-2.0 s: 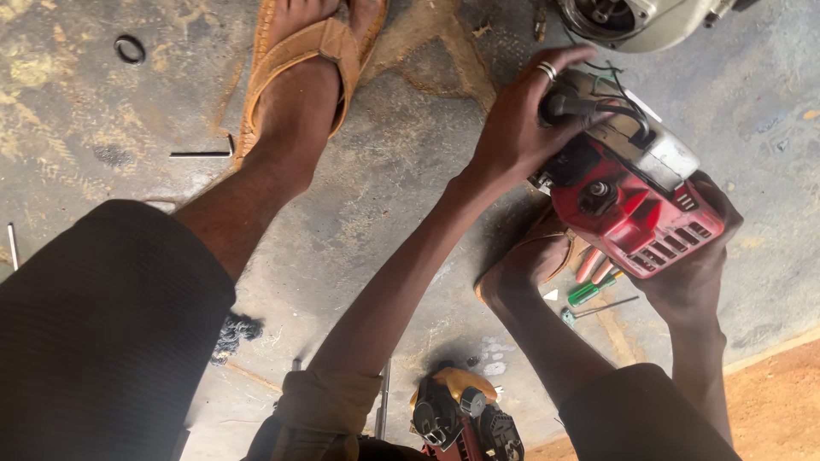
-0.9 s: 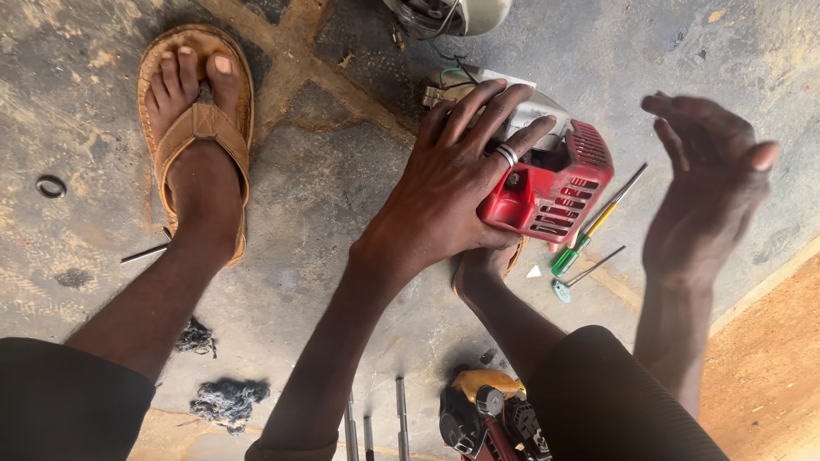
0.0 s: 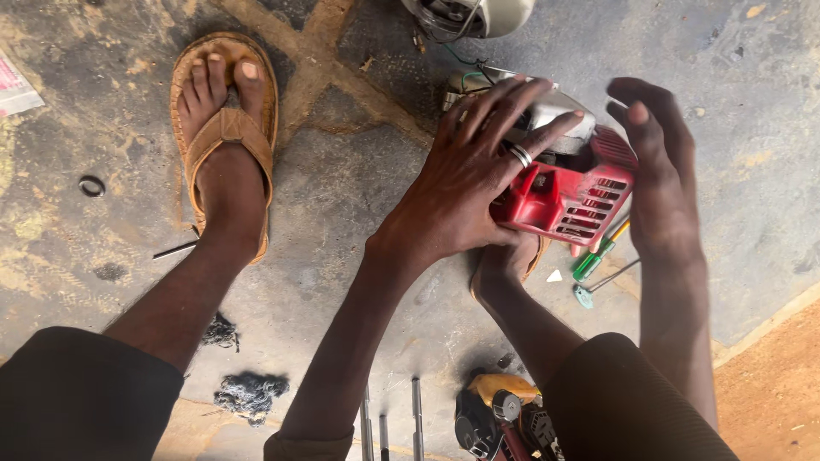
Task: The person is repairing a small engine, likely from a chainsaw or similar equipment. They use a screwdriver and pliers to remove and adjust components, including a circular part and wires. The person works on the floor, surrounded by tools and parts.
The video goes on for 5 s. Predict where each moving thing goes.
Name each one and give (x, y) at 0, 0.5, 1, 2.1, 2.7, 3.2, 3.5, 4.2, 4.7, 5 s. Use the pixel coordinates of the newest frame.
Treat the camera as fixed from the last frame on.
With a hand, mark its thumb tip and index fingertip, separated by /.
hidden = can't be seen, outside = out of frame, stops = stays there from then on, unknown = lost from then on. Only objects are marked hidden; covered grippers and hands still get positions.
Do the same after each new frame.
small engine with red cover: (551, 161) (549, 154) (552, 136) (550, 129) (539, 130) (545, 124) (529, 131) (535, 143) (550, 152) (549, 149)
left hand: (519, 252)/(571, 121) (513, 238)/(540, 130) (561, 187)/(563, 85) (559, 186)/(591, 109) (579, 241)/(575, 102) (586, 210)/(562, 87) (576, 226)/(553, 87) (538, 233)/(544, 94) (523, 233)/(537, 107) (530, 229)/(533, 111)
right hand: (640, 125)/(623, 89) (601, 207)/(630, 123) (606, 198)/(619, 130) (572, 209)/(614, 123) (587, 195)/(621, 129) (583, 156)/(602, 100) (602, 131)/(603, 83) (658, 103)/(641, 67) (558, 193)/(585, 150) (542, 205)/(587, 151)

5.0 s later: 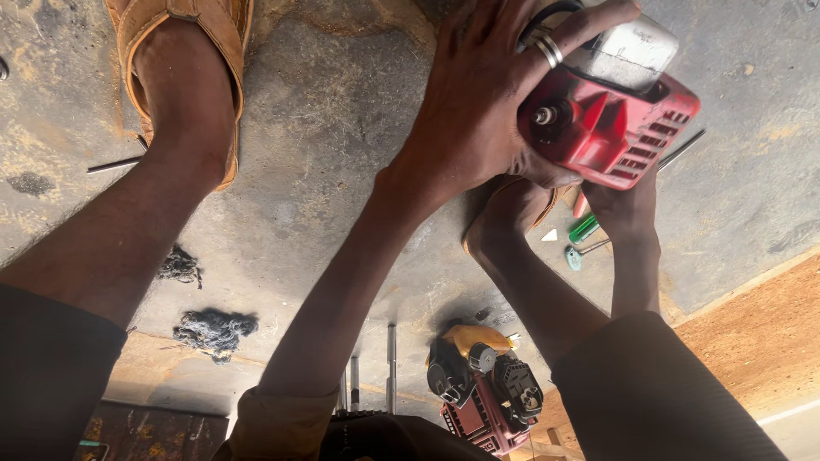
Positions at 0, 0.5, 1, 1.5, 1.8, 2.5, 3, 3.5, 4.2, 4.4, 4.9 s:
small engine with red cover: (602, 85) (596, 83) (600, 84) (592, 81) (585, 77) (589, 71) (590, 74) (585, 72) (583, 79) (595, 80) (588, 81)
left hand: (561, 179)/(612, 23) (563, 184)/(621, 14) (558, 196)/(615, 25) (571, 189)/(623, 23) (580, 190)/(628, 20) (591, 186)/(630, 11) (576, 184)/(603, 21) (575, 179)/(597, 27) (569, 183)/(598, 29) (565, 185)/(603, 31) (519, 164)/(585, 32)
right hand: (576, 153)/(637, 95) (552, 160)/(653, 80) (577, 205)/(789, 80) (561, 170)/(670, 30) (548, 160)/(663, 9) (560, 155)/(647, 17) (577, 177)/outside outside outside outside (722, 98)/outside

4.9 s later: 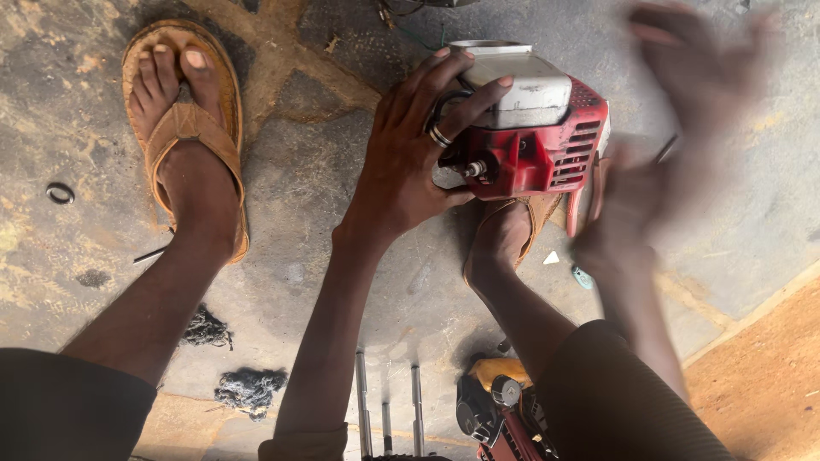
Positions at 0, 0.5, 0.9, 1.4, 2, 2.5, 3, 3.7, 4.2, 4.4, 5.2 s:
small engine with red cover: (519, 122) (486, 118) (487, 114) (489, 112) (504, 115) (499, 115) (495, 115) (527, 101) stops
black round spark plug cap on a wire: hidden hidden (434, 138) (447, 173) (429, 190) (446, 182) (422, 191) (405, 177) (400, 175) (397, 177) (392, 167)
left hand: (485, 199)/(494, 88) (489, 198)/(480, 64) (456, 158)/(449, 125) (437, 170)/(451, 129) (418, 182)/(446, 143) (430, 182)/(442, 145) (416, 183)/(437, 147) (396, 163)/(417, 139) (391, 164)/(408, 144) (387, 164)/(406, 143) (379, 148)/(391, 138)
right hand: (585, 131)/(613, 44) (485, 112)/(495, 21) (532, 99)/(517, 51) (525, 93)/(507, 69) (527, 97)/(515, 78) (516, 98)/(508, 76) (486, 109)/(482, 74) (426, 157)/(432, 113) (427, 160)/(434, 116) (423, 162)/(434, 113) (411, 147)/(413, 118)

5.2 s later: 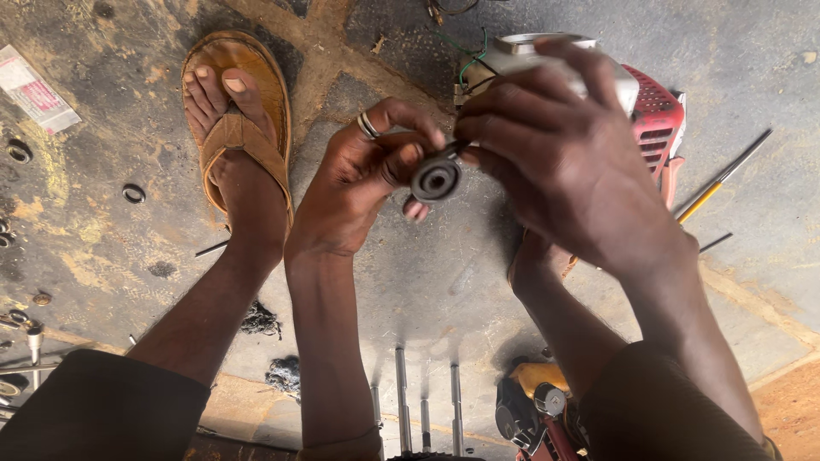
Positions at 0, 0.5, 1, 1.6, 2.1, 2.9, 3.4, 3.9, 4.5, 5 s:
black round spark plug cap on a wire: (436, 178) (427, 136) (433, 141) (425, 146) (415, 146) (438, 169) (429, 167) (430, 143) (440, 144) (448, 152)
green and yellow screwdriver: (701, 200) (701, 200) (701, 200) (701, 200) (701, 200) (701, 200) (701, 200) (745, 187) (594, 235) (589, 242)
left hand: (422, 158)/(435, 147) (454, 165)/(438, 114) (464, 170)/(435, 104) (455, 164)/(436, 103) (443, 172)/(428, 110) (432, 164)/(444, 153) (414, 138)/(442, 137) (401, 105)/(435, 115) (418, 113)/(441, 120) (430, 124)/(447, 129)
right hand: (456, 156)/(459, 127) (460, 134)/(468, 120) (458, 135)/(465, 125) (465, 140)/(447, 114) (448, 147)/(443, 119) (565, 123)/(574, 97) (679, 222)/(731, 200) (743, 259)/(739, 234) (655, 300)/(650, 260) (619, 331)/(635, 275)

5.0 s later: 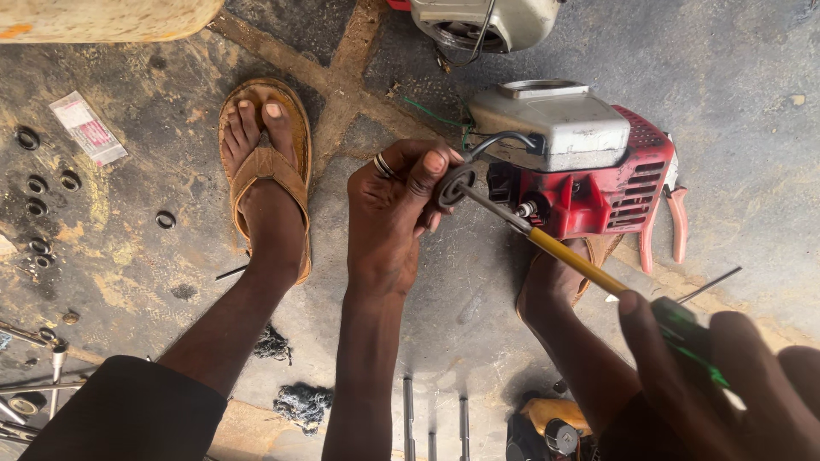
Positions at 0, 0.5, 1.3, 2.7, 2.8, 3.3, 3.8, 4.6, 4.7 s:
black round spark plug cap on a wire: (455, 184) (444, 188) (448, 196) (434, 172) (435, 162) (431, 155) (432, 153) (437, 155) (438, 155)
green and yellow screwdriver: (587, 269) (584, 269) (581, 251) (555, 258) (590, 269) (559, 262) (616, 280) (657, 264) (547, 235)
left hand: (438, 159)/(454, 163) (434, 166)/(437, 165) (448, 175)/(450, 182) (450, 187)/(441, 157) (446, 179)/(435, 150) (442, 163)/(427, 137) (442, 164)/(427, 137) (446, 165)/(431, 142) (445, 164)/(434, 141)
right hand: (627, 362)/(638, 304) (611, 334)/(616, 272) (615, 300)/(589, 238) (629, 325)/(630, 275) (630, 312)/(641, 267) (628, 302)/(640, 274) (626, 302)/(626, 286) (651, 294)/(661, 286) (635, 295)/(641, 286)

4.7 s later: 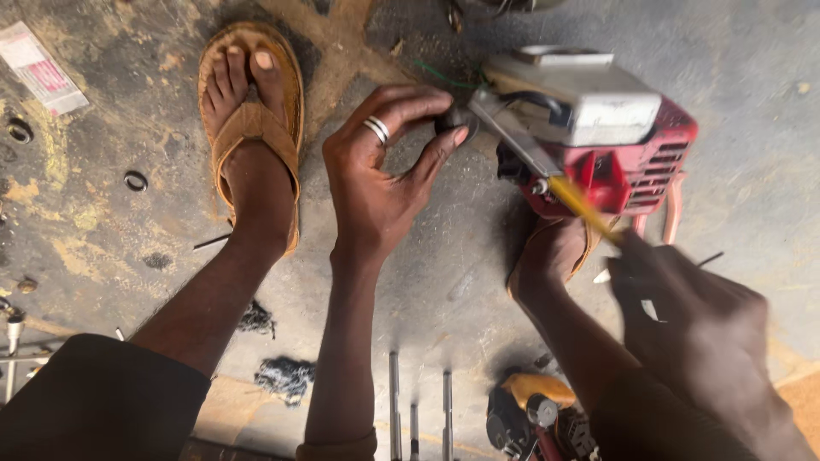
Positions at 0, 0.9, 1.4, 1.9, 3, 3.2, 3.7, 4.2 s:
black round spark plug cap on a wire: (452, 120) (460, 152) (464, 151) (465, 148) (463, 133) (455, 134) (470, 142) (474, 148)
green and yellow screwdriver: (582, 207) outside (811, 154) outside (719, 213) (673, 236) (648, 237) (619, 215)
left hand: (459, 131)/(449, 104) (455, 133)/(457, 96) (460, 137)/(459, 93) (461, 135)/(457, 89) (438, 125)/(453, 102) (433, 122)/(451, 102) (440, 132)/(455, 117) (442, 136)/(460, 122)
right hand: (634, 274)/(643, 265) outside outside/(745, 151) outside (720, 230)/(719, 239) (697, 269)/(705, 234) (685, 297)/(688, 247) (698, 283)/(666, 228)

